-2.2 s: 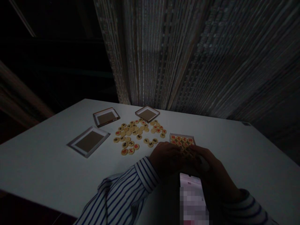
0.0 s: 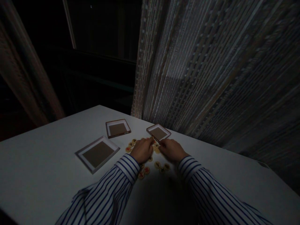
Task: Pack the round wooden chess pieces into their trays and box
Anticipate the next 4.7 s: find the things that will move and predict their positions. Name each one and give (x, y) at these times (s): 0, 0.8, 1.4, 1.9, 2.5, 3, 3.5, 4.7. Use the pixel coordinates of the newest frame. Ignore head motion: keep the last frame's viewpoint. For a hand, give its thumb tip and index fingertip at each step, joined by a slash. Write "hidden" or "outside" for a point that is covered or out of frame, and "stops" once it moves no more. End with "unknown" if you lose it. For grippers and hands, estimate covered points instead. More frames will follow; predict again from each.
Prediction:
round wooden chess piece: hidden (154, 143) (157, 142) (162, 145) (174, 152) (190, 162) (203, 165) (207, 182)
left hand: (150, 146)/(154, 143) (149, 142)/(152, 139) (153, 139)/(156, 139) (162, 143)/(164, 142) (172, 150)/(175, 149) (188, 164)/(189, 156) (206, 169)/(202, 159) (209, 184)/(204, 177)
right hand: (161, 147)/(160, 147) (157, 146)/(158, 145) (159, 145)/(158, 141) (164, 150)/(162, 143) (175, 157)/(172, 150) (191, 168)/(189, 160) (204, 171)/(203, 164) (213, 193)/(209, 183)

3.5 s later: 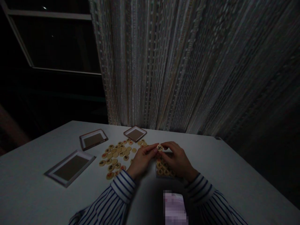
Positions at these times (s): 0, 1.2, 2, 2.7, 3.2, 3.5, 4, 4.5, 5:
round wooden chess piece: (160, 148) (166, 160) (167, 162) (166, 161) (166, 159) (166, 160) hidden hidden hidden
left hand: (160, 150)/(161, 144) (166, 161)/(166, 158) (166, 162)/(165, 160) (165, 160)/(164, 160) (165, 161)/(165, 159) (166, 163)/(165, 160) (162, 160)/(162, 161) (160, 160)/(161, 160) (159, 160)/(160, 161)
right hand: (161, 152)/(160, 147) (170, 166)/(167, 160) (169, 165)/(168, 161) (170, 166)/(169, 163) (170, 167)/(168, 160) (169, 168)/(168, 160) (174, 166)/(173, 159) (179, 165)/(176, 158) (179, 167)/(176, 160)

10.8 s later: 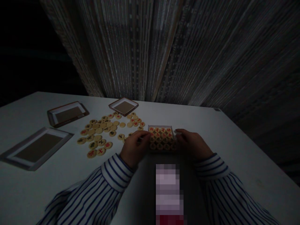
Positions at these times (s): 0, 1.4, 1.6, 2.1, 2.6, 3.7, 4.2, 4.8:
right hand: (178, 135)/(175, 131) (175, 138)/(170, 136) (174, 139)/(169, 138) (175, 140)/(169, 138) (174, 139)/(169, 138) (176, 137)/(171, 134) (176, 137)/(170, 134) (176, 137)/(172, 136)

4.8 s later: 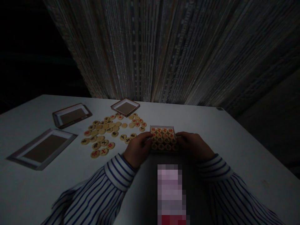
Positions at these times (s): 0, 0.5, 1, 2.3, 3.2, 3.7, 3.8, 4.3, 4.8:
left hand: (151, 140)/(154, 135) (151, 140)/(153, 136) (151, 140)/(154, 136) (148, 134)/(149, 137) (150, 136)/(152, 137) (143, 134)/(148, 133) (142, 132)/(146, 131) (95, 107)/(100, 107) (90, 110)/(96, 109)
right hand: (178, 138)/(174, 136) (178, 138)/(174, 137) (177, 139)/(173, 137) (180, 130)/(182, 136) (179, 130)/(182, 138) (180, 131)/(182, 137) (179, 131)/(182, 137) (173, 124)/(171, 127) (143, 118)/(139, 118)

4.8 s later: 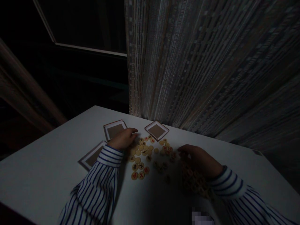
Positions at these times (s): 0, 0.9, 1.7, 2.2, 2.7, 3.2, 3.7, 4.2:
round wooden chess piece: hidden hidden (140, 140) (141, 134) (142, 134) (146, 137) (150, 140) (155, 143)
left hand: (137, 135)/(137, 132) (129, 138)/(133, 137) (128, 137)/(132, 135) (133, 133)/(135, 135) (139, 132)/(142, 128) (144, 135)/(146, 132) (149, 139)/(150, 135) (154, 143)/(154, 138)
right hand: (182, 155)/(177, 153) (144, 139)/(142, 141) (143, 139)/(142, 141) (141, 136)/(141, 132) (142, 136)/(142, 132) (146, 139)/(146, 136) (151, 143)/(150, 139) (155, 147)/(153, 142)

